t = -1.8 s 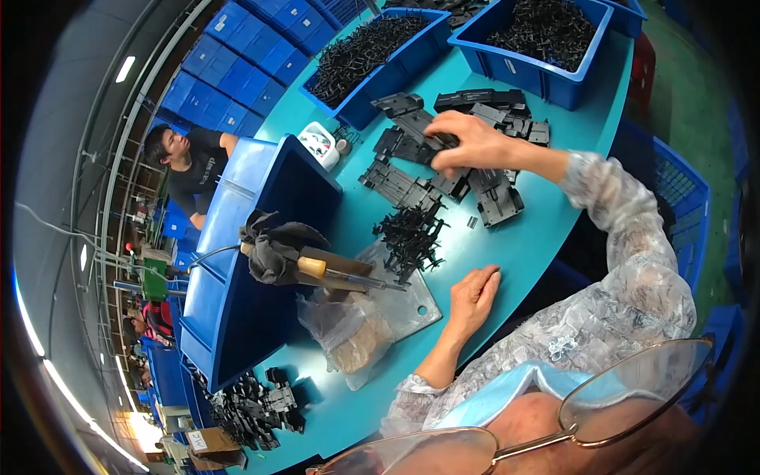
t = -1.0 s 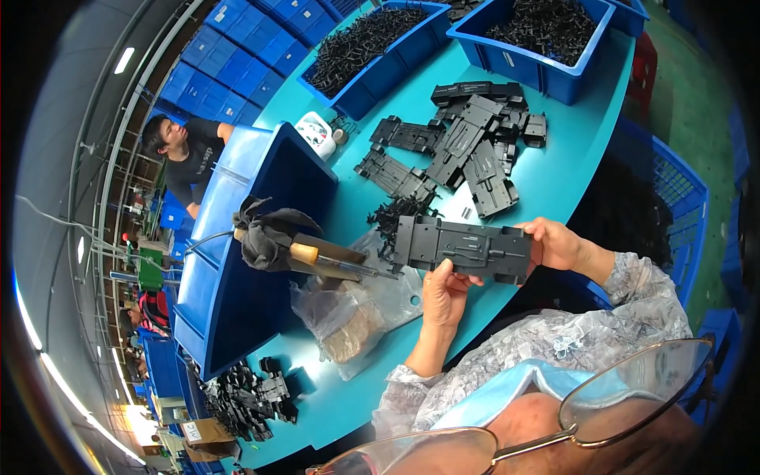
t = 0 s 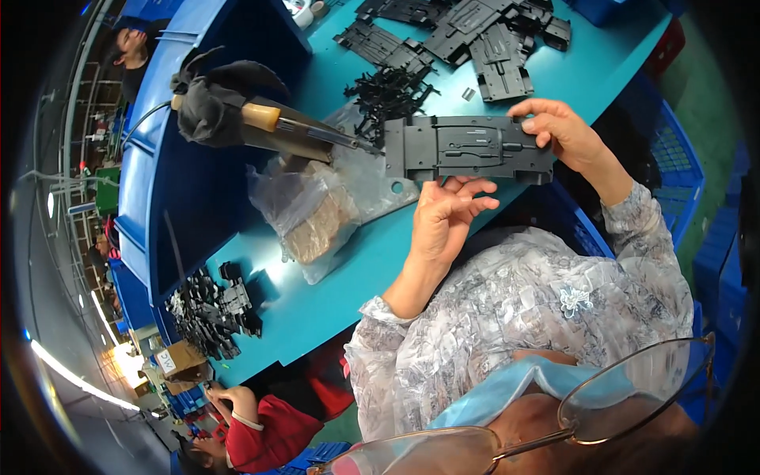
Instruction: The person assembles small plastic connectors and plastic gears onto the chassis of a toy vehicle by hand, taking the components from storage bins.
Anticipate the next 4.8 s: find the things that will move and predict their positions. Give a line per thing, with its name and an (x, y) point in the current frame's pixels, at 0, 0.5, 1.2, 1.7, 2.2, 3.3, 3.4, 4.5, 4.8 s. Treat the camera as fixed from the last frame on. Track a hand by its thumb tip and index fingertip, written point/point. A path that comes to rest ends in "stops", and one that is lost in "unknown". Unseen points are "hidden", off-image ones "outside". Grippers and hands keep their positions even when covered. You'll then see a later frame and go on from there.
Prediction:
black toy vehicle chassis: (469, 148) (452, 215) (434, 225) (444, 219) (453, 221) (458, 226) stops
small black plastic connector: hidden hidden hidden (433, 103) (430, 161) (431, 159) (432, 159) (439, 163) (436, 168)
left hand: (469, 195)/(468, 172) (399, 199)/(446, 176) (412, 203)/(408, 172) (418, 187)/(414, 165) (431, 182)/(425, 163) (442, 186)/(433, 159) (443, 186)/(433, 159) stops
right hand: (529, 124)/(513, 117) (458, 144)/(451, 150) (424, 120)/(431, 106) (449, 112)/(433, 84) (453, 154)/(445, 148) (448, 159)/(439, 155) (448, 159)/(439, 155) (453, 159)/(443, 157) (448, 167)/(444, 155)

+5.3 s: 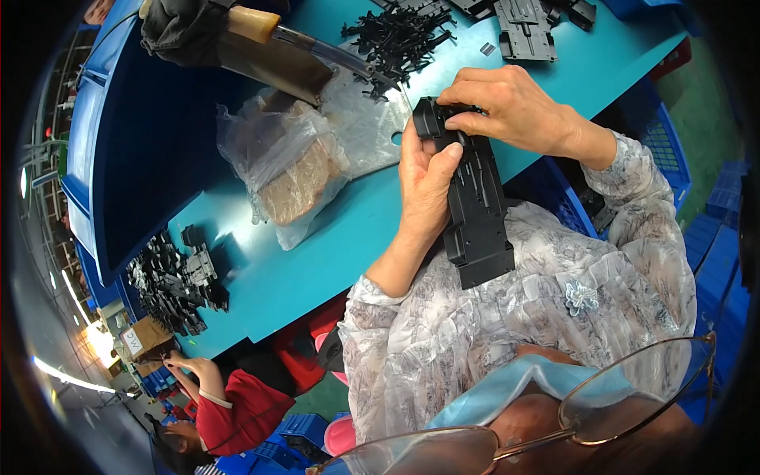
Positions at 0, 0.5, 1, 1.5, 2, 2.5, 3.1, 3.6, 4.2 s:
black toy vehicle chassis: (470, 192) (475, 196) (465, 195) (464, 192) (465, 194) (461, 190) (514, 169) (483, 163) (461, 181)
left hand: (462, 146)/(443, 109) (464, 150)/(441, 109) (437, 141)/(435, 131) (433, 137)/(433, 128) (434, 136)/(436, 129) (435, 137)/(437, 129) (482, 125)/(470, 99) (427, 131)/(434, 132) (384, 135)/(389, 135)
right hand: (462, 123)/(452, 100) (466, 124)/(467, 109) (474, 121)/(459, 101) (479, 124)/(469, 112) (478, 126)/(486, 119) (476, 130)/(482, 122) (485, 122)/(473, 119) (483, 99)/(468, 115) (436, 90)/(443, 102)

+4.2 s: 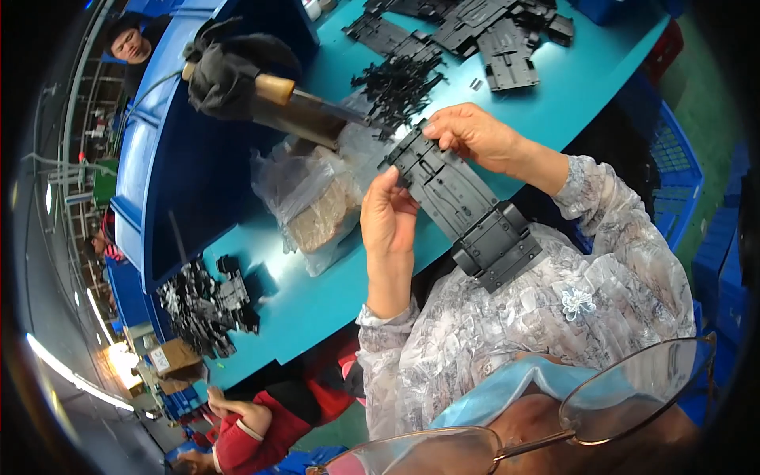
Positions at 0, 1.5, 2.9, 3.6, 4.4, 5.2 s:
black toy vehicle chassis: (460, 205) (447, 209) stops
left hand: (391, 170)/(396, 170) (374, 175)/(382, 167) (374, 180)/(381, 172) (376, 175)/(382, 164) (374, 177)/(383, 163) (372, 179)/(377, 174)
right hand: (431, 128)/(438, 138) (421, 123)/(421, 134) (427, 124)/(427, 135) (426, 120)/(427, 132) (426, 126)/(430, 136) (420, 128)/(425, 139)

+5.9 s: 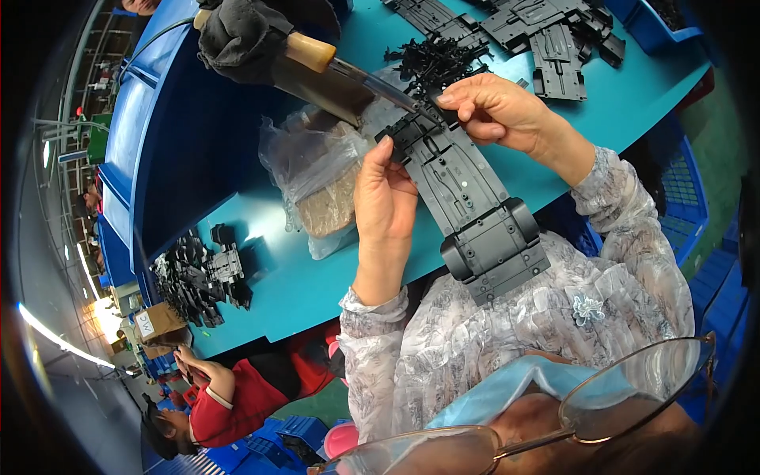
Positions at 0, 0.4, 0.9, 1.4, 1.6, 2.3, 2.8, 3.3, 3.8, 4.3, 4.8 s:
black toy vehicle chassis: (463, 197) (462, 199) (462, 199) (464, 200) (463, 200) (462, 201) (462, 197) (469, 204) (470, 201) (485, 193) (494, 192)
left hand: (384, 140)/(394, 132) (380, 143)/(394, 132) (388, 145)/(396, 139) (387, 147)/(393, 140) (391, 147)/(395, 141) (389, 147)/(395, 141) (387, 144)/(393, 138) (395, 152)/(404, 142) (389, 152)/(402, 139) (410, 158)/(423, 151) (419, 159)/(429, 160)
right hand: (450, 101)/(454, 111) (451, 104)/(438, 107) (459, 110)/(438, 106) (456, 104)/(443, 107) (454, 102)/(446, 107) (456, 103)/(447, 108) (451, 98)/(455, 106) (456, 106)/(467, 111) (449, 105)/(458, 114) (464, 112)/(464, 119) (469, 112)/(466, 119)

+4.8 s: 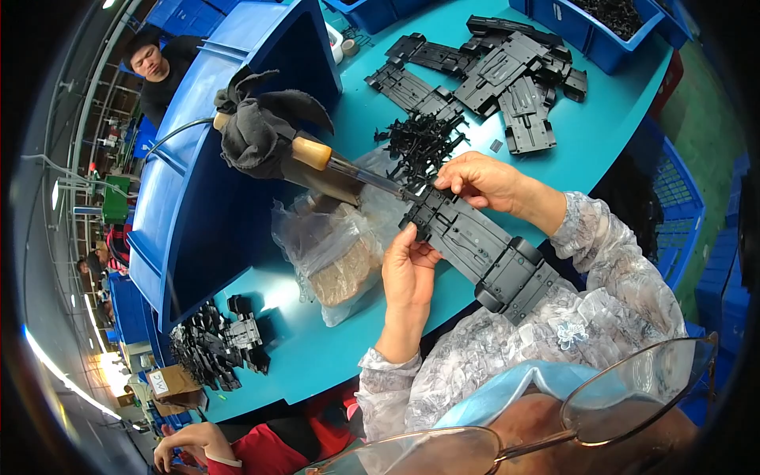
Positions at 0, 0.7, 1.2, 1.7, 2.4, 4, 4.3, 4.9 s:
black toy vehicle chassis: (477, 247) (482, 245) (488, 240) (492, 238) (501, 230) (488, 249) stops
left hand: (409, 229)/(418, 228) (413, 228)/(424, 223) (421, 224)/(432, 224) (422, 222)/(436, 220) (429, 216)/(441, 219) (421, 236)/(432, 232) stops
right hand: (446, 181)/(445, 187) (447, 179)/(447, 187) (455, 175)/(452, 182) (457, 168)/(460, 177) (466, 159)/(460, 166) (452, 185)/(452, 191) stops

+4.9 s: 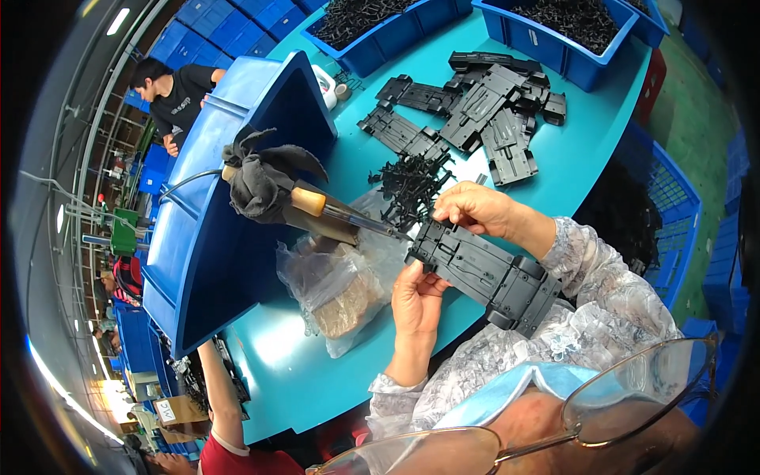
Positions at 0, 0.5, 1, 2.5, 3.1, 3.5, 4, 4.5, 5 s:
right hand: (441, 213)/(443, 219) (443, 215)/(445, 220) (446, 207)/(450, 214) (455, 202)/(453, 207) stops

